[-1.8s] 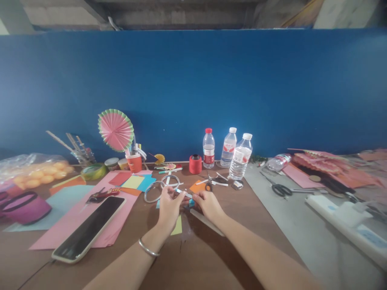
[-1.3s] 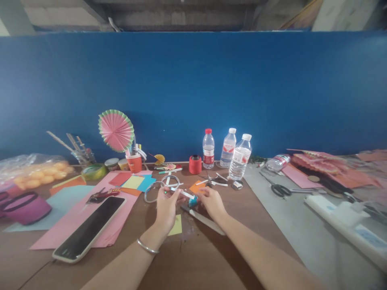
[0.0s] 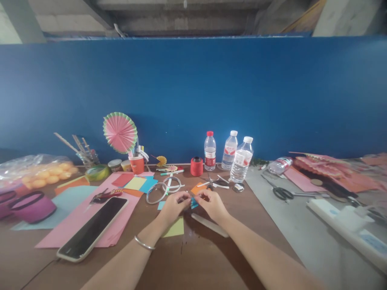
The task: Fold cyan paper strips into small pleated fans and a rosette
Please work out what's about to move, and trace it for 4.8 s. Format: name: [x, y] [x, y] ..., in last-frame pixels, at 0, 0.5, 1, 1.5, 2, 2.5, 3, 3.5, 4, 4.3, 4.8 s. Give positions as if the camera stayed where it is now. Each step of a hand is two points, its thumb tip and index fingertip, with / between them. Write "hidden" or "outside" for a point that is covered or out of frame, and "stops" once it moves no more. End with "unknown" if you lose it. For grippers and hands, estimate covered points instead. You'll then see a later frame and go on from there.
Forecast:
cyan pleated paper strip: [190, 197] [192, 198] [193, 199] [193, 199] [177, 187] [177, 188] [183, 195] [192, 197] stops
left hand: [192, 199]/[193, 201] [192, 199]/[193, 202] [194, 203]/[194, 206] [194, 201]/[192, 204] [183, 190]/[183, 191] [184, 191]/[186, 186] [186, 192]/[188, 186] [191, 198]/[191, 195] [192, 196]/[193, 193] [192, 197]/[192, 194] [192, 198]/[193, 197]
right hand: [197, 197]/[195, 199] [197, 197]/[195, 197] [197, 204]/[195, 203] [197, 201]/[196, 203] [215, 184]/[214, 184] [222, 192]/[221, 196] [206, 190]/[206, 190] [200, 192]/[201, 196] [197, 198]/[195, 197] [196, 199]/[194, 199] [198, 198]/[195, 200]

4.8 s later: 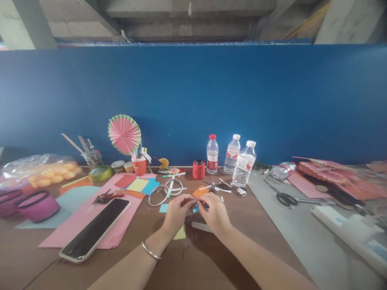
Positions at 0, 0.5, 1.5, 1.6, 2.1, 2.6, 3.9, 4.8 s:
cyan pleated paper strip: [195, 201] [196, 201] [196, 201] [197, 200] [196, 201] [195, 200] [194, 200] [184, 187]
left hand: [194, 202]/[195, 200] [194, 202]/[196, 202] [194, 205]/[196, 197] [194, 205]/[196, 197] [194, 204]/[195, 197] [194, 205]/[196, 198] [193, 202]/[192, 195] [177, 190]/[172, 188]
right hand: [200, 202]/[197, 204] [199, 203]/[197, 205] [200, 204]/[198, 206] [200, 204]/[198, 207] [200, 204]/[198, 206] [200, 205]/[197, 206] [199, 202]/[197, 203] [227, 187]/[225, 189]

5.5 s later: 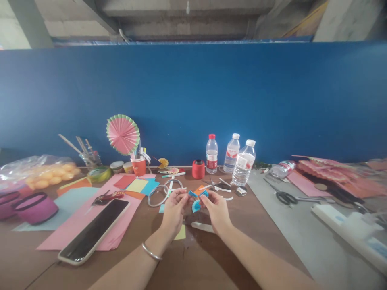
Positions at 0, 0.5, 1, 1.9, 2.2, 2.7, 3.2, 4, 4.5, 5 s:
cyan pleated paper strip: [198, 195] [195, 197] [196, 197] [197, 198] [196, 199] [196, 199] [195, 200] [198, 202] [197, 203] [197, 199]
left hand: [189, 197]/[185, 192] [192, 200]/[190, 194] [194, 201]/[192, 196] [195, 201]/[195, 197] [195, 201]/[194, 197] [195, 202]/[195, 199] [192, 206]/[194, 204] [194, 204]/[195, 204] [196, 205]/[197, 203] [195, 203]/[193, 194]
right hand: [201, 195]/[201, 194] [198, 200]/[197, 198] [199, 200]/[198, 197] [200, 201]/[198, 198] [199, 201]/[198, 199] [199, 202]/[195, 197] [196, 206]/[195, 196] [196, 207]/[196, 194] [201, 202]/[199, 204] [199, 206]/[198, 190]

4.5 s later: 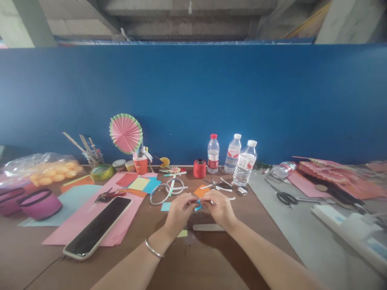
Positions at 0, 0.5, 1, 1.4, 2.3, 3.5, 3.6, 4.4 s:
left hand: [198, 203]/[199, 201] [197, 201]/[195, 192] [197, 200]/[197, 196] [195, 198]/[193, 195] [196, 200]/[197, 196] [195, 199]/[195, 199] [194, 199]/[194, 199] [194, 196]/[194, 194]
right hand: [203, 201]/[201, 202] [201, 204]/[200, 188] [201, 197]/[199, 197] [202, 196]/[201, 198] [202, 202]/[200, 202] [202, 200]/[201, 200] [203, 200]/[201, 200] [203, 195]/[203, 194]

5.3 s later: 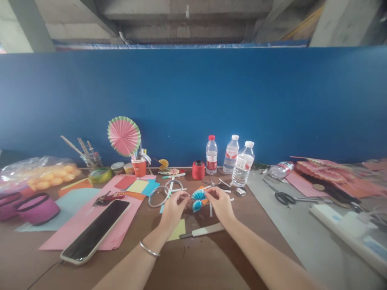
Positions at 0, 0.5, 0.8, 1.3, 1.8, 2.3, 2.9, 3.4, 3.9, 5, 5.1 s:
cyan pleated paper strip: [199, 196] [196, 209] stops
thin white tape roll: [158, 197] [159, 197] [159, 198] [172, 187] [194, 196] [189, 199] [190, 202] [188, 201] [193, 215] [188, 215] [187, 214]
left hand: [189, 198]/[189, 196] [166, 194]/[168, 194] [159, 206]/[160, 205] [172, 193]/[174, 191] [190, 198]/[191, 198] [182, 197]/[183, 197] [192, 203]/[187, 194] [179, 194]/[190, 197] [194, 206]/[197, 208] [191, 209]/[194, 205] [192, 210]/[195, 208]
right hand: [206, 194]/[205, 193] [201, 209]/[197, 210] [203, 207]/[201, 209] [200, 208]/[196, 205] [194, 210]/[195, 210] [204, 198]/[202, 204] [194, 209]/[194, 211] [201, 204]/[198, 210] [199, 206]/[199, 217] [200, 203]/[197, 200] [200, 205]/[195, 203]

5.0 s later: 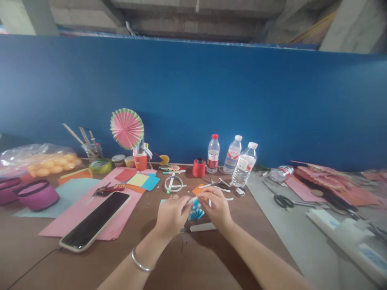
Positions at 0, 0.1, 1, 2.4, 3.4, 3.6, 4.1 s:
thin white tape roll: [188, 211] [188, 210] [187, 219] [189, 217] [187, 226] [190, 211] [188, 213]
left hand: [192, 205]/[195, 201] [193, 206]/[196, 204] [188, 210]/[189, 215] [188, 206]/[189, 211] [193, 200]/[188, 205] [191, 202]/[190, 204] [192, 203]/[193, 203]
right hand: [201, 199]/[198, 197] [201, 201]/[196, 199] [195, 214]/[195, 217] [195, 210]/[202, 212] [200, 203]/[207, 192] [199, 203]/[197, 199] [198, 206]/[195, 207]

